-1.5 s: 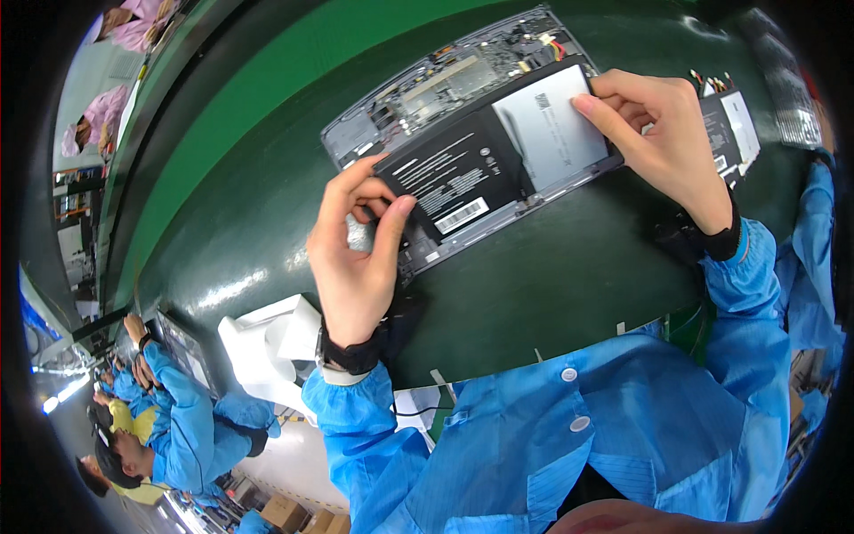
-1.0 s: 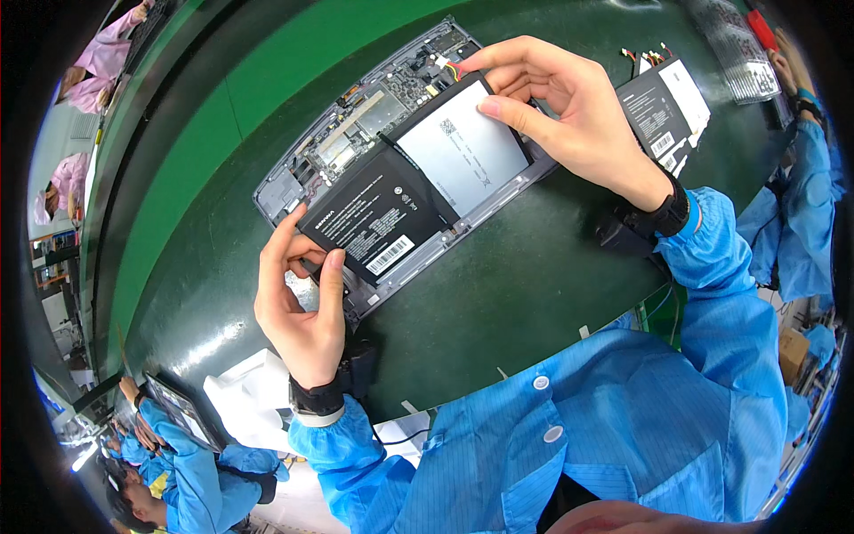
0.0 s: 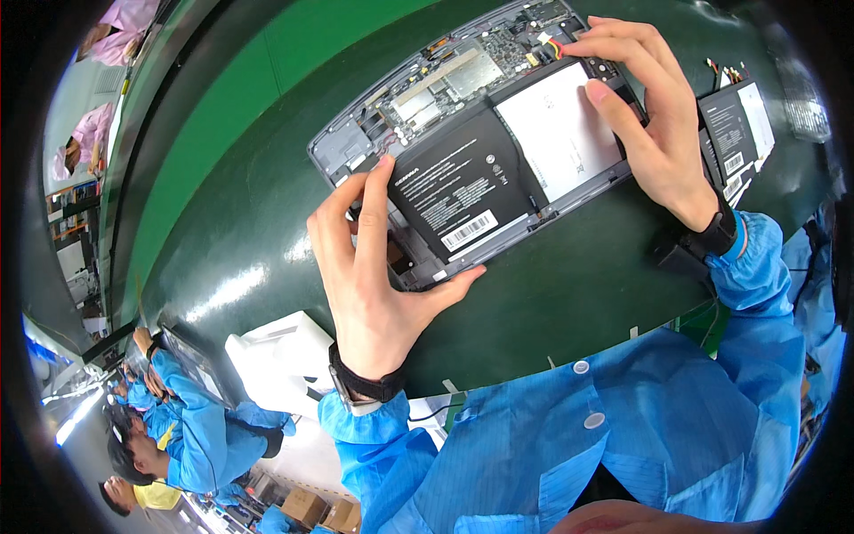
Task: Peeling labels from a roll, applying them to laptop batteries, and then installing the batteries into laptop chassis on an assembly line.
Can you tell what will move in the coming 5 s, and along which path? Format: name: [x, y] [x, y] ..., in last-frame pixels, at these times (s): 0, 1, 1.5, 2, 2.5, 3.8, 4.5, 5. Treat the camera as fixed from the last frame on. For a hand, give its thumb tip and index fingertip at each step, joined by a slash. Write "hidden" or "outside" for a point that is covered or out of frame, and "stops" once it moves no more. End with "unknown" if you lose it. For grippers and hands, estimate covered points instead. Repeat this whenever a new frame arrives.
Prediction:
left hand: [461, 268]/[389, 162] [470, 280]/[426, 182] [477, 268]/[453, 165] [500, 246]/[478, 143] [482, 261]/[456, 166] [493, 280]/[451, 189] [490, 269]/[450, 183] [479, 270]/[455, 172]
right hand: [597, 84]/[574, 47] [607, 113]/[572, 62] [569, 191]/[533, 109] [536, 197]/[499, 129] [555, 192]/[524, 117] [604, 152]/[569, 93] [600, 149]/[564, 92] [586, 163]/[543, 107]

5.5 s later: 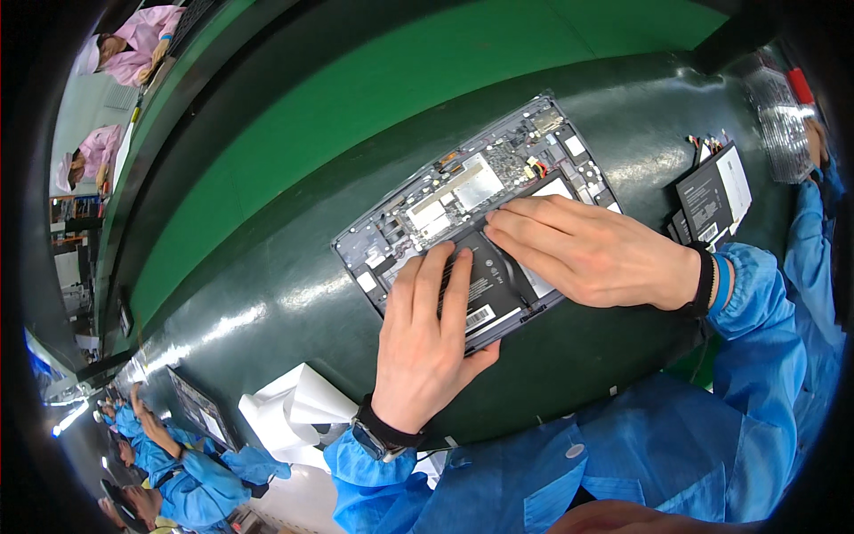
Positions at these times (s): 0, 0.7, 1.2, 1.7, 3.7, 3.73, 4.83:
black and silver laptop battery: [496, 260] [503, 252] [503, 256] [499, 257] [521, 251] [521, 249] [511, 250]
open gray laptop chassis: [478, 224] [478, 224] [478, 224] [478, 224] [499, 215] stops
left hand: [480, 333]/[469, 253] [482, 334]/[482, 250] [475, 336]/[448, 274] [480, 338]/[442, 277] [352, 261]/[364, 224] [353, 260]/[364, 222] [339, 265]/[351, 230]
right hand: [543, 267]/[506, 229] [545, 277]/[501, 231] [578, 260]/[522, 241] [583, 258]/[531, 225] [629, 193]/[613, 153] [629, 192]/[613, 152] [620, 194]/[605, 152]

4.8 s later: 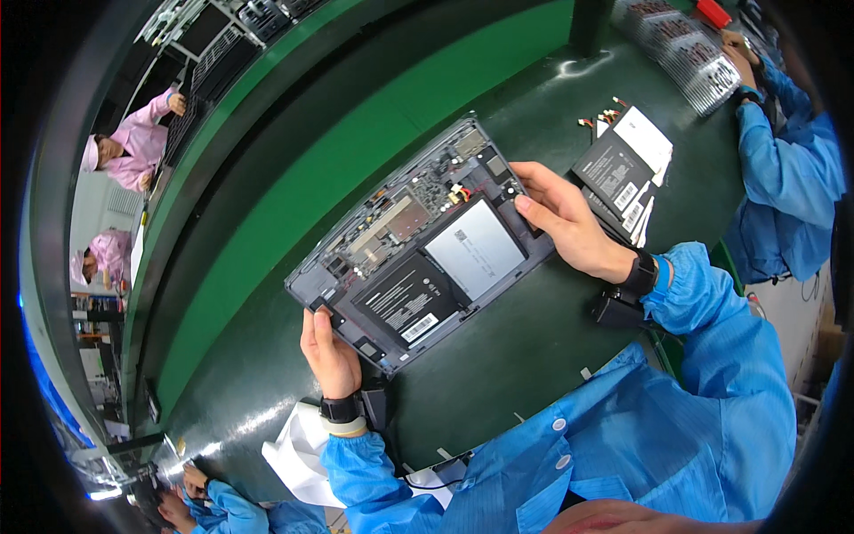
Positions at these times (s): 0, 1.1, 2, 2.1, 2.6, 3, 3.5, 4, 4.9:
black and silver laptop battery: [440, 274] [415, 270] [549, 164] [547, 166] [550, 161] [557, 165] [609, 157] [616, 161] [568, 160]
open gray laptop chassis: [420, 248] [404, 238] [521, 129] [519, 132] [517, 133] [522, 135] [571, 127] [574, 128] [521, 130]
left hand: [317, 313]/[323, 287] [280, 312]/[302, 282] [379, 224]/[395, 190] [379, 221]/[389, 194] [437, 188]/[419, 169] [472, 192]/[442, 160] [570, 191]/[496, 143] [586, 199]/[500, 148] [468, 197]/[432, 165]
right hand: [517, 199]/[498, 170] [534, 177]/[509, 144] [634, 88]/[599, 78] [634, 89]/[599, 79] [653, 91]/[644, 45] [636, 146]/[628, 64] [640, 150]/[634, 58] [646, 141]/[642, 60] [669, 134]/[667, 93]

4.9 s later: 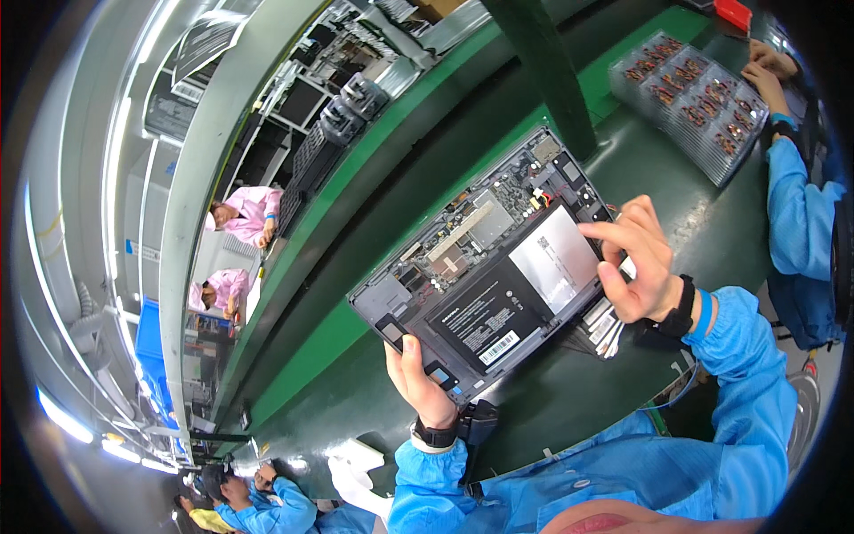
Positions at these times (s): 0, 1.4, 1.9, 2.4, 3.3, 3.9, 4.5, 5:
black and silver laptop battery: [520, 291] [397, 266] stops
open gray laptop chassis: [490, 264] [407, 254] [396, 264] stops
black and silver laptop battery: hidden hidden hidden [419, 518] outside [455, 436] [499, 347] [501, 346]
white label backing strip: [352, 465] [352, 465] [352, 465] [352, 465] [352, 465] [352, 465] [366, 470] [355, 485]
left hand: [406, 338]/[403, 309] [350, 278]/[352, 273] [369, 435]/[372, 419] [404, 523]/[399, 524] outside [417, 441]/[421, 437] [378, 472]/[365, 463] [376, 483]/[367, 473]
right hand: [604, 265]/[588, 227] [611, 241]/[598, 225] [639, 215]/[629, 204] [609, 248]/[594, 232] [497, 385]/[480, 385] [469, 411]/[466, 410] [526, 340]/[520, 323] [537, 333]/[523, 301]

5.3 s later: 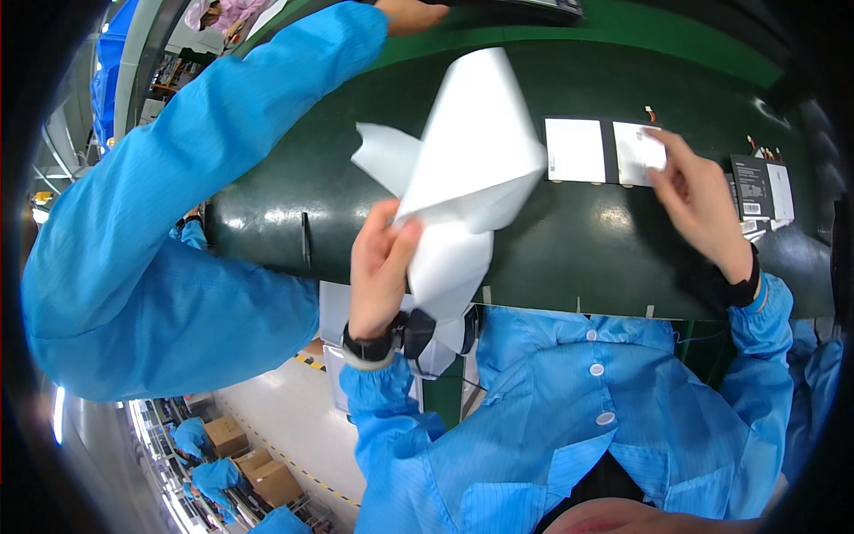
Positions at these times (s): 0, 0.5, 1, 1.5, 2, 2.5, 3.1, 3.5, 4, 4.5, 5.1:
white label backing strip: [456, 187] [522, 149] [472, 135] [401, 187] [435, 187] [453, 176] [459, 202] [458, 207] [458, 209] [448, 208] [464, 206]
black barcode label: hidden hidden hidden [404, 252] [474, 249] [484, 244] [487, 219] [488, 207] [495, 197] [632, 92] [612, 145]
left hand: [414, 226]/[415, 204] [489, 60]/[494, 58] [401, 255]/[426, 222] [402, 265]/[383, 245] [445, 254]/[388, 197] [447, 229]/[407, 164] [473, 212]/[442, 201] [476, 192]/[466, 173] [444, 182]/[449, 180] [355, 167]/[385, 138] [521, 240]/[534, 210]
right hand: [654, 178]/[651, 133] [522, 225]/[515, 207] [530, 73]/[519, 72] [436, 167]/[420, 172] [519, 219]/[506, 177] [533, 220]/[522, 165] [543, 194]/[536, 159] [544, 182]/[538, 159] [552, 166]/[553, 157] [695, 88]/[692, 71] [634, 112]/[632, 129]

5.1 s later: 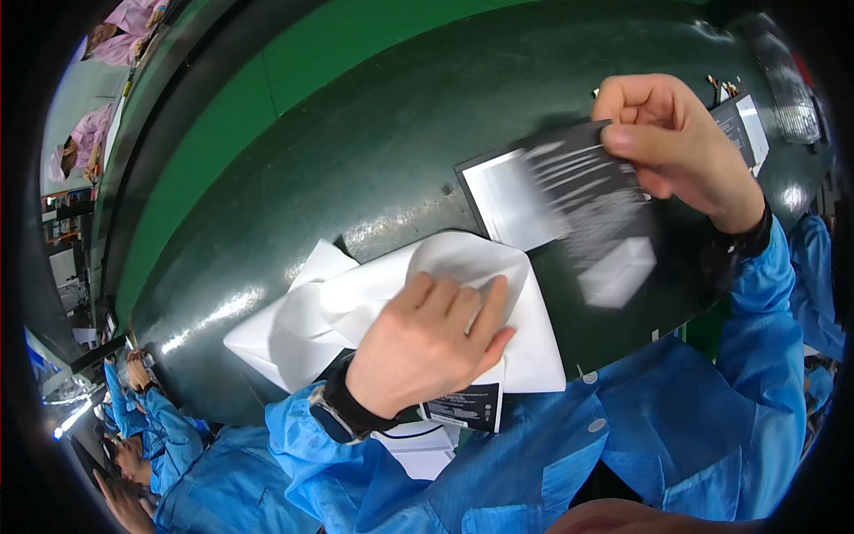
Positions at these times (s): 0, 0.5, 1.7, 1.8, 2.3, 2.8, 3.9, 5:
white label backing strip: [400, 314] [363, 305] [353, 306] stops
black barcode label: [594, 207] [525, 202] [526, 199] [524, 198] [525, 200] [526, 193] [509, 193] [509, 193]
left hand: [489, 334]/[490, 293] [514, 375]/[509, 314] [470, 311]/[480, 227] [466, 311]/[480, 229] [473, 319]/[503, 261] [469, 306]/[493, 196] [463, 289]/[472, 188] [473, 299]/[468, 211]
right hand: [625, 145]/[617, 164] [544, 157]/[555, 160] [544, 152]/[558, 159] [544, 152]/[557, 159] [544, 156]/[555, 161] [546, 140]/[558, 156] [528, 301]/[519, 176] [554, 312]/[532, 189]

